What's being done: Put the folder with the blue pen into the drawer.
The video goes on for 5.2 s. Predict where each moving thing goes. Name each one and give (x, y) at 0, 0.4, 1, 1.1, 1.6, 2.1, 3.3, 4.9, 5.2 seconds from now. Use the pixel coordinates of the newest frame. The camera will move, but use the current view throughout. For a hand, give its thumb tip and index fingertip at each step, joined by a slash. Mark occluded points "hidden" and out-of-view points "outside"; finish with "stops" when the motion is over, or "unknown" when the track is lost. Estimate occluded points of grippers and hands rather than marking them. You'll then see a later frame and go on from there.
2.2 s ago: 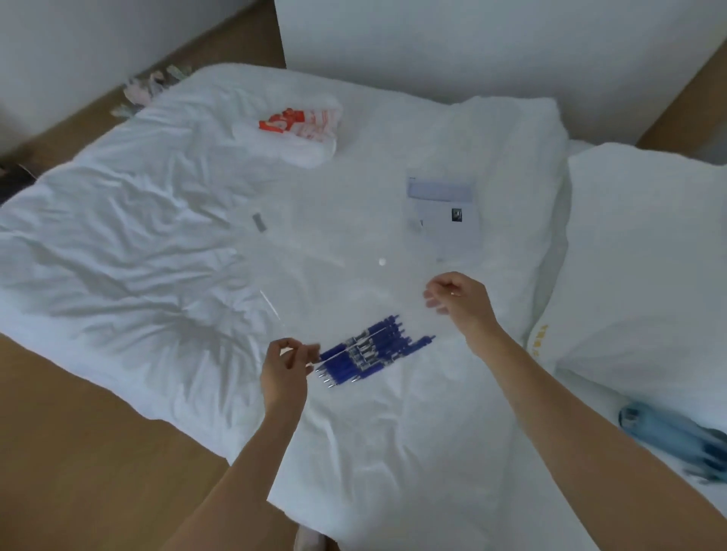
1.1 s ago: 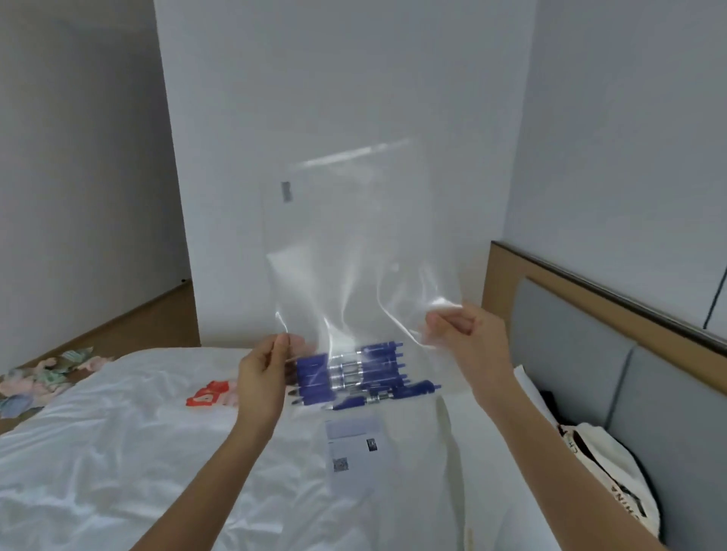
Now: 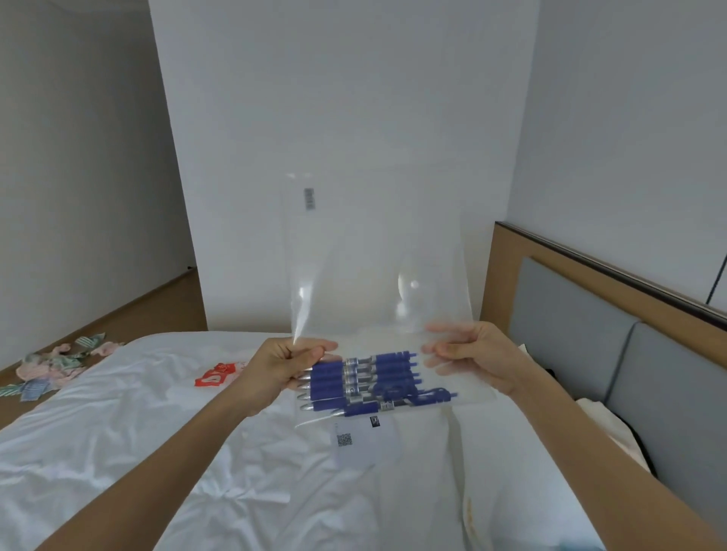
clear plastic folder with blue pens: (383, 295) (397, 280) (386, 292) (378, 290) (385, 336) (355, 321) (357, 374) (351, 492) (341, 467)
left hand: (327, 353)/(339, 343) (336, 371)/(346, 346) (327, 377)/(338, 359) (319, 377)/(332, 358) (303, 371)/(315, 370) (287, 377)/(299, 373) (270, 381)/(286, 370) (291, 381)/(290, 366) (339, 415)/(339, 396)
right hand: (436, 352)/(424, 330) (447, 347)/(435, 328) (483, 352)/(464, 329) (485, 347)/(466, 326) (457, 356)/(444, 338) (455, 358)/(442, 344) (444, 329)/(433, 326) (384, 449)/(385, 434) unknown

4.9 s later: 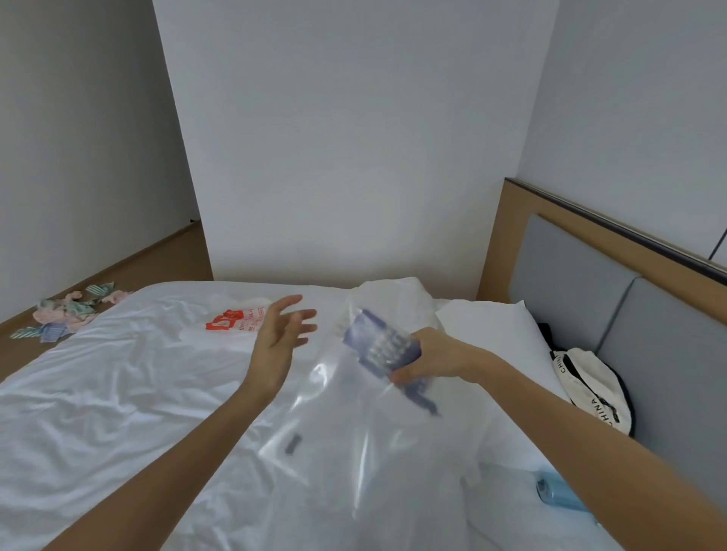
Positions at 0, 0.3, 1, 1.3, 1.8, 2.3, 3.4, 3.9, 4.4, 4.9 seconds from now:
clear plastic folder with blue pens: (358, 409) (349, 387) (328, 334) (336, 333) (365, 331) (364, 333) (338, 355) (331, 351) (332, 333) (336, 310)
left hand: (304, 309)/(303, 297) (348, 342)/(349, 325) (362, 339)/(349, 300) (368, 321)/(334, 288) (383, 320)/(367, 299) (380, 326)/(364, 304) (327, 324)/(320, 315) (335, 321)/(320, 319) (343, 304)/(329, 299) (331, 289)/(338, 282)

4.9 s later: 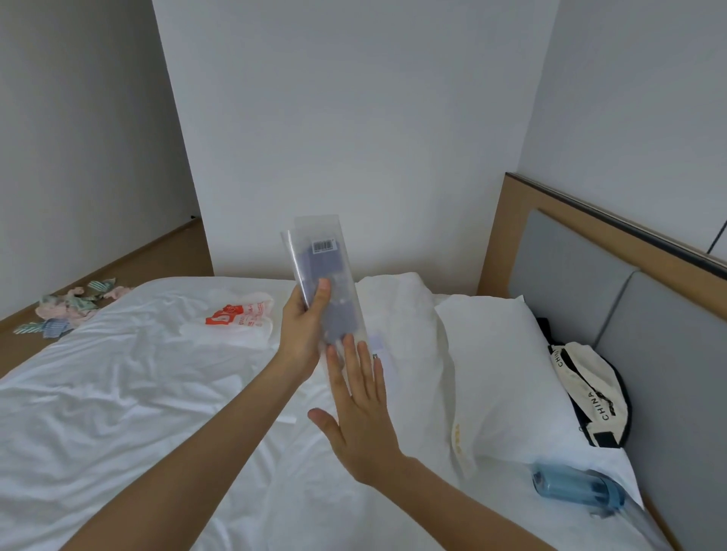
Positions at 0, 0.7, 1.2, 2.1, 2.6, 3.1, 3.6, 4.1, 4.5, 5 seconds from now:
clear plastic folder with blue pens: (329, 301) (345, 326) (347, 336) (281, 391) outside hidden hidden hidden hidden hidden
left hand: (325, 280)/(331, 274) (345, 298)/(348, 287) (352, 295)/(349, 288) (255, 320)/(269, 325) outside unknown
right hand: (307, 398)/(327, 344) (343, 395)/(347, 363) (342, 417)/(341, 381) (275, 398)/(268, 399) outside unknown

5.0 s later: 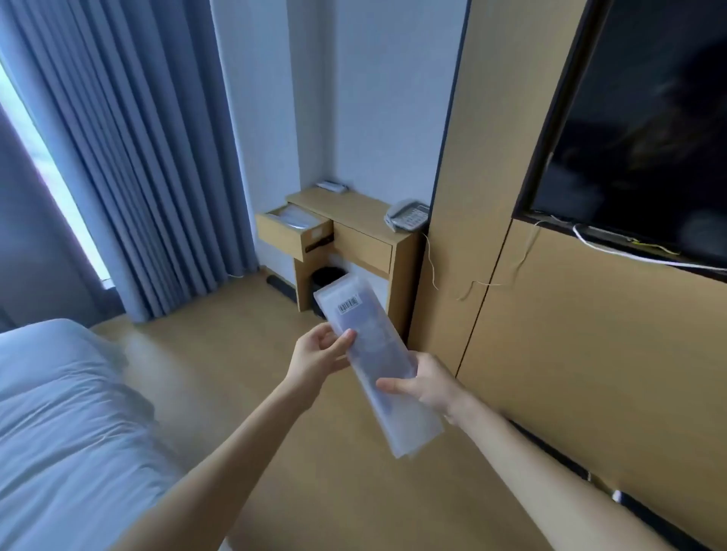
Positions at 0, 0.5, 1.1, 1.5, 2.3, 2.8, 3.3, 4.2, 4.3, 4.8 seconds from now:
clear plastic folder with blue pens: (378, 364) (295, 271) (286, 211) (279, 186) (295, 194) (293, 210) (297, 216) stops
left hand: (353, 331)/(355, 329) (278, 253)/(278, 256) (273, 199)/(275, 200) (268, 176)/(270, 178) (287, 187)/(293, 176) (283, 204)/(286, 204) (275, 217)/(278, 210) (271, 218)/(277, 211) (274, 217)/(279, 211) (283, 213)/(284, 214)
right hand: (373, 386)/(375, 368) (295, 283)/(296, 279) (285, 217)/(287, 217) (279, 190)/(280, 187) (297, 197)/(304, 198) (296, 211)/(302, 210) (308, 223)/(310, 216) (310, 223)/(314, 221) stops

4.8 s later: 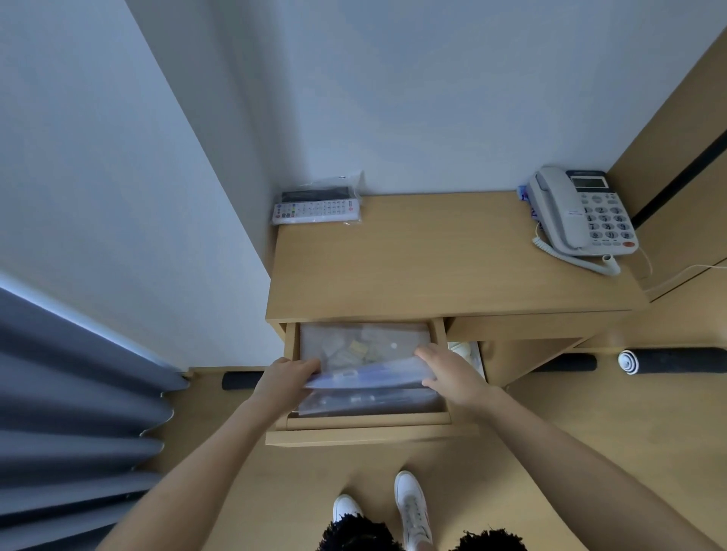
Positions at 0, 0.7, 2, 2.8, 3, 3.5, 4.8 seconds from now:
clear plastic folder with blue pens: (370, 374) (370, 379) (369, 384) (369, 384) (369, 386) (368, 388) (367, 392)
left hand: (312, 376)/(313, 373) (317, 388)/(314, 379) (316, 379)/(320, 376) (297, 384)/(315, 380) (312, 383)/(319, 379) (351, 423)/(346, 372) (352, 422)/(339, 382)
right hand: (426, 377)/(421, 360) (426, 378)/(414, 355) (425, 380)/(419, 375) (426, 380)/(424, 383) (423, 387)/(414, 376) (402, 420)/(394, 370) (400, 421)/(400, 381)

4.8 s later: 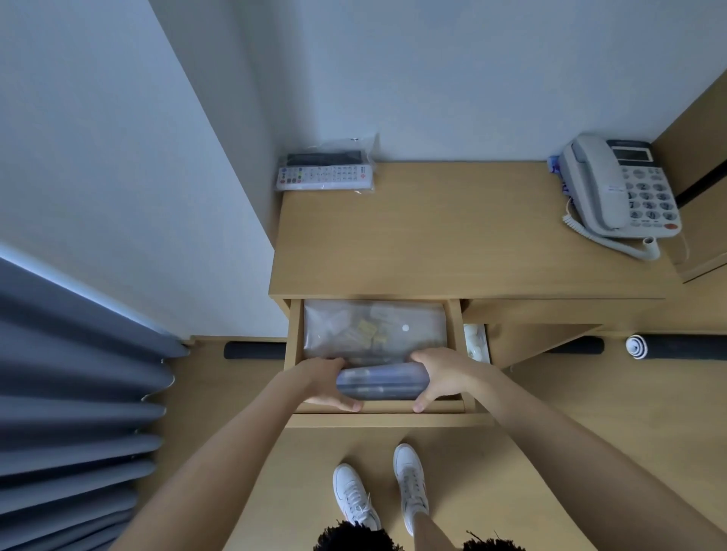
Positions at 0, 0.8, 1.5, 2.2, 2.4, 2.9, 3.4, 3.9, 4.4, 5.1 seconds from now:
clear plastic folder with blue pens: (376, 375) (379, 374) (381, 375) (367, 370) (368, 369) (374, 371) (378, 362) (379, 355) stops
left hand: (360, 405)/(346, 362) (363, 368)/(350, 368) (357, 370)/(350, 364) (296, 406)/(313, 383) (306, 374)/(318, 365) (354, 391)/(348, 342) (363, 351)/(347, 305) (365, 349)/(349, 304) (358, 400)/(341, 363) (331, 443)/(340, 342)
right hand: (411, 406)/(411, 364) (400, 385)/(408, 370) (406, 369)/(420, 378) (429, 402)/(415, 383) (416, 366)/(408, 358) (414, 385)/(407, 340) (402, 343)/(405, 302) (397, 327)/(401, 303) (395, 396)/(399, 363) (414, 409)/(406, 340)

